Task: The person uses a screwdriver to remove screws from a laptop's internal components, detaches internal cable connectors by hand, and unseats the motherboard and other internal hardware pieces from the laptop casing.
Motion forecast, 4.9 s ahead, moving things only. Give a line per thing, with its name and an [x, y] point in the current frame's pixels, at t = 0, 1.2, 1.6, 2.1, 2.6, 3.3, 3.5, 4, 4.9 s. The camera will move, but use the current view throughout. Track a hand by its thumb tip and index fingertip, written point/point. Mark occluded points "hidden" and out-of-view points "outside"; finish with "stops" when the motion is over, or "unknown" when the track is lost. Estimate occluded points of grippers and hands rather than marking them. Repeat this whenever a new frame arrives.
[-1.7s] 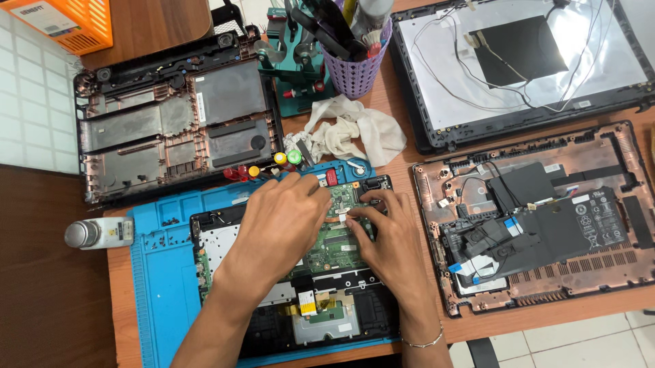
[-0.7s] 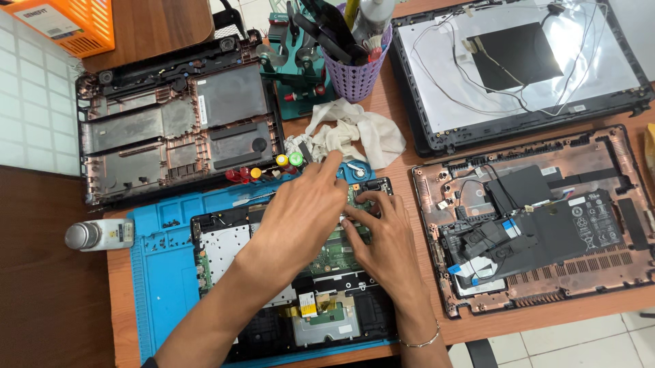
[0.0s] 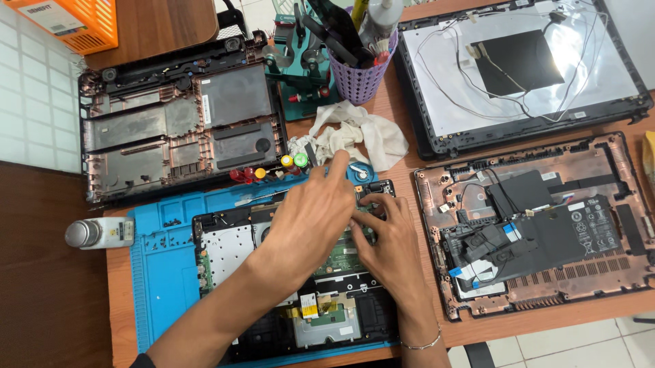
lime-green screwdriver with black cap: hidden hidden hidden hidden hidden hidden [271, 218] [140, 262] [133, 272]
left hand: [329, 209]/[330, 195] [330, 214]/[337, 197] [330, 211]/[337, 192] [329, 213]/[332, 198] [326, 212]/[330, 198] [306, 224]/[314, 208] [271, 232]/[276, 221] [124, 278]/[124, 264] [122, 286]/[127, 271]
right hand: [354, 225]/[351, 213] [356, 225]/[353, 214] [356, 224]/[355, 215] [356, 225]/[352, 212] [355, 224]/[351, 210] [349, 224]/[346, 209] [334, 233]/[333, 216] [222, 260]/[215, 230] [177, 268]/[170, 246]

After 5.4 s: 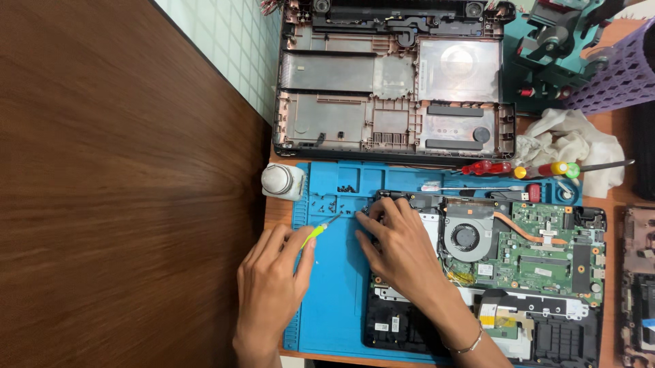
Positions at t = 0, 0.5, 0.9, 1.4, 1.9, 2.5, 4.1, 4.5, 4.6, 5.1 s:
lime-green screwdriver with black cap: [316, 232] [328, 243] [349, 265] [396, 284] [452, 283] [578, 275] hidden hidden hidden hidden
left hand: [312, 242]/[309, 230] [320, 257]/[320, 238] [343, 279]/[344, 259] [389, 295]/[392, 275] [443, 296]/[442, 279] [576, 287]/[561, 269] [613, 247]/[598, 244] [602, 248]/[612, 245] [607, 248]/[615, 247] [609, 249]/[611, 244]
right hand: [361, 238]/[360, 214] [366, 240]/[366, 213] [381, 253]/[381, 242] [428, 263]/[428, 256] [473, 271]/[472, 262] [565, 262]/[578, 238] [580, 259]/[585, 253] stops

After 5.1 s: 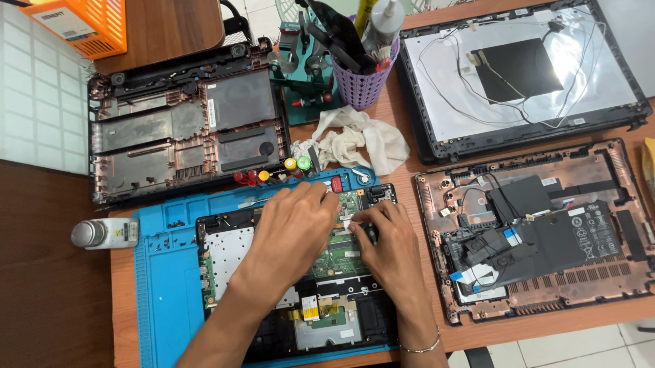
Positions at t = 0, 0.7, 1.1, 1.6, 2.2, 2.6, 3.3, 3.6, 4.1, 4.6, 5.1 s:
left hand: [324, 214]/[326, 210] [328, 222]/[335, 204] [326, 215]/[327, 204] [331, 218]/[334, 205] [337, 211]/[333, 201] [332, 216]/[338, 201] [331, 214]/[334, 203] [334, 215]/[337, 204] [333, 208]/[331, 201] [337, 209]/[336, 201] [340, 213]/[341, 204]

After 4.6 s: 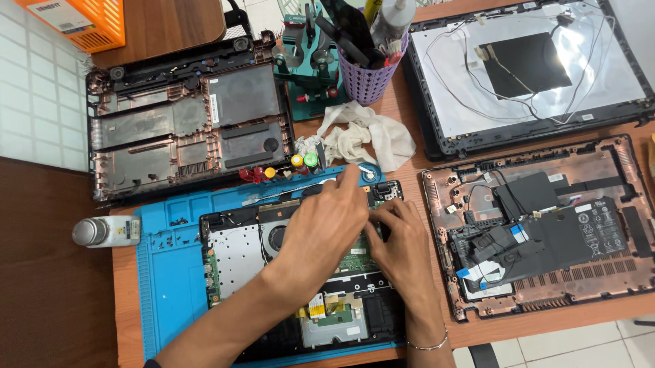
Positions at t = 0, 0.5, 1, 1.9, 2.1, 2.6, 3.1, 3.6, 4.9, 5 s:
lime-green screwdriver with black cap: hidden hidden hidden hidden hidden hidden hidden hidden [294, 207] [306, 192]
left hand: [344, 206]/[343, 199] [347, 211]/[349, 201] [344, 206]/[341, 199] [330, 212]/[340, 195] [311, 215]/[327, 193] [320, 216]/[330, 198] [334, 217]/[340, 203] [327, 215]/[341, 195] [283, 214]/[274, 198] [300, 211]/[291, 192]

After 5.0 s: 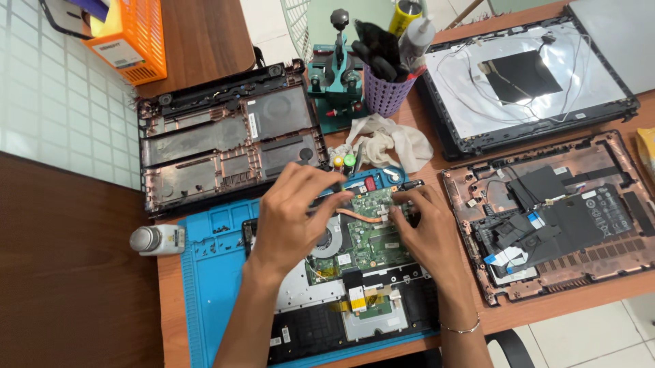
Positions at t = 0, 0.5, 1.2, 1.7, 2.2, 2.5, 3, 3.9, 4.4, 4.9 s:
lime-green screwdriver with black cap: [340, 190] hidden hidden hidden hidden [376, 156] stops
left hand: [350, 195]/[341, 178] [395, 163]/[389, 149] [392, 155]/[383, 141] [387, 151]/[377, 141] [389, 152]/[378, 141] [388, 154]/[379, 126] [314, 174]/[312, 169] [300, 243]/[298, 227] [311, 250]/[298, 229] [310, 251]/[302, 232]
right hand: [393, 210]/[397, 198] [398, 197]/[402, 184] [398, 191]/[400, 179] [407, 188]/[403, 177] [401, 193]/[399, 182] [398, 197]/[399, 184] [393, 203]/[395, 187] [368, 233]/[366, 220] stops

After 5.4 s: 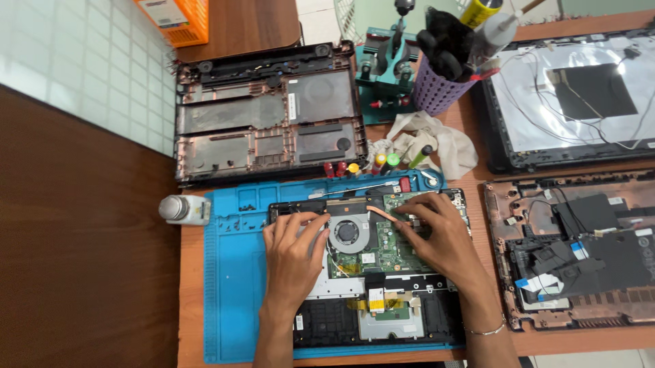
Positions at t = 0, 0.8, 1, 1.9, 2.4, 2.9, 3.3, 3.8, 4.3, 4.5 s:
lime-green screwdriver with black cap: [420, 157] [420, 157] [420, 157] hidden hidden hidden [421, 152] [313, 196] [227, 214] [227, 211]
left hand: [329, 234]/[327, 218] [397, 195]/[402, 163] [427, 169]/[433, 131] [427, 154]/[429, 139] [427, 151]/[430, 139] [418, 153]/[431, 138] [433, 157]/[431, 137] [306, 195]/[300, 183] [203, 207]/[202, 200] [200, 208]/[200, 201]
right hand: [399, 225]/[399, 211] [428, 201]/[440, 175] [432, 199]/[445, 172] [458, 198]/[451, 170] [463, 208]/[441, 189] [470, 218]/[443, 194] [470, 203]/[447, 184] [405, 222]/[407, 196] [318, 243]/[316, 215] [295, 246]/[295, 219]

